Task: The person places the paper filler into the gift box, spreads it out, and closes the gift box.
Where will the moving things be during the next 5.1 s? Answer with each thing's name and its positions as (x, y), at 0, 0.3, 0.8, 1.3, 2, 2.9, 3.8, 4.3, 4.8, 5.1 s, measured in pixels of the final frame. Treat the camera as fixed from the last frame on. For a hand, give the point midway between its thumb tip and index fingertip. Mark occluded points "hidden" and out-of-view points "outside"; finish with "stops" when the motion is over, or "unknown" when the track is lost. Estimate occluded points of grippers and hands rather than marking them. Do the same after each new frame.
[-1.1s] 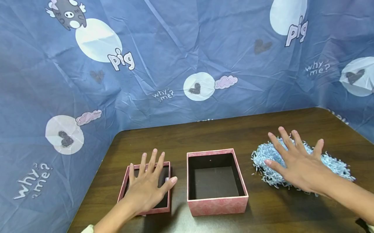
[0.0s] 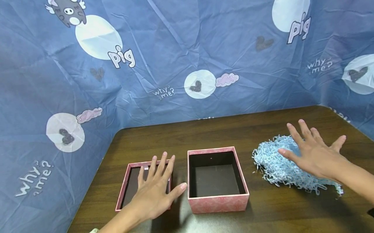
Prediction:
light blue shredded paper filler: (292, 163) (292, 163) (292, 163) (292, 163) (293, 164) (295, 163) (298, 147) (293, 139) (264, 142) (247, 149)
left hand: (179, 166) (182, 168) (187, 171) (192, 173) stops
right hand: (277, 134) (282, 133) (285, 136) (287, 140) (279, 153) (286, 150) (293, 133) (288, 126) (264, 130) (247, 134)

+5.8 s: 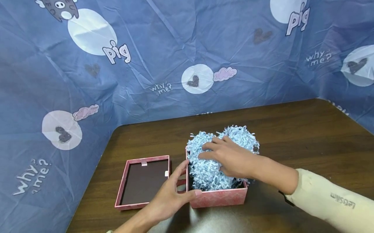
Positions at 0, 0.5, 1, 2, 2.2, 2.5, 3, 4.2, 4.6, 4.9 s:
light blue shredded paper filler: (220, 161) (215, 164) (214, 164) (214, 167) (214, 167) (213, 167) (212, 170) stops
right hand: (207, 157) (199, 168) (195, 168) unknown

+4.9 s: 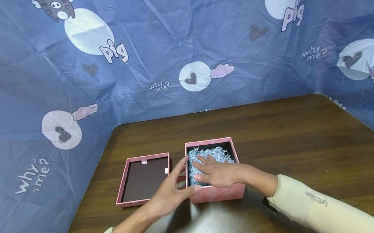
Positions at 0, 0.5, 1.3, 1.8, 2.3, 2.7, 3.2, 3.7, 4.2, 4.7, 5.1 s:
left hand: (191, 167) (191, 167) (180, 164) (157, 154) (138, 152) (128, 159) (128, 167) (130, 169) (130, 169) (131, 168) (129, 164)
right hand: (191, 166) (191, 156) (180, 156) (168, 160) (156, 167) (148, 177) (161, 180) (159, 182) (157, 186) (161, 181) (158, 180)

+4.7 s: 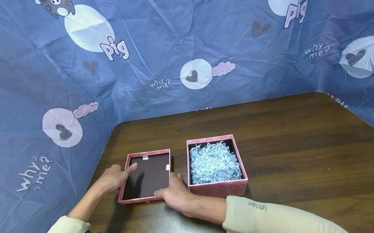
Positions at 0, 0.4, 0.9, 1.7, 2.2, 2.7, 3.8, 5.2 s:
pink gift box lid with bow: (146, 176) (143, 173) (141, 170) (141, 164) (141, 152) (152, 139) (202, 130) (206, 128)
left hand: (132, 166) (130, 163) (127, 161) (126, 155) (123, 145) (134, 136) (178, 128) (173, 119)
right hand: (162, 179) (159, 178) (157, 177) (158, 171) (158, 165) (170, 152) (222, 137) (236, 126)

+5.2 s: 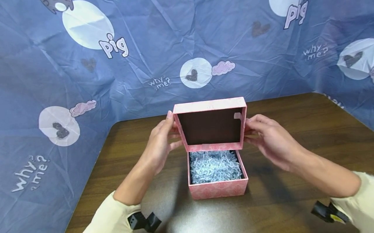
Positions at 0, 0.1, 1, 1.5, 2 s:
pink gift box lid with bow: (212, 125) (212, 125) (212, 129) (213, 134) (216, 141)
left hand: (176, 117) (176, 117) (180, 134) (181, 144) (185, 153)
right hand: (239, 124) (240, 125) (238, 125) (237, 133) (240, 141)

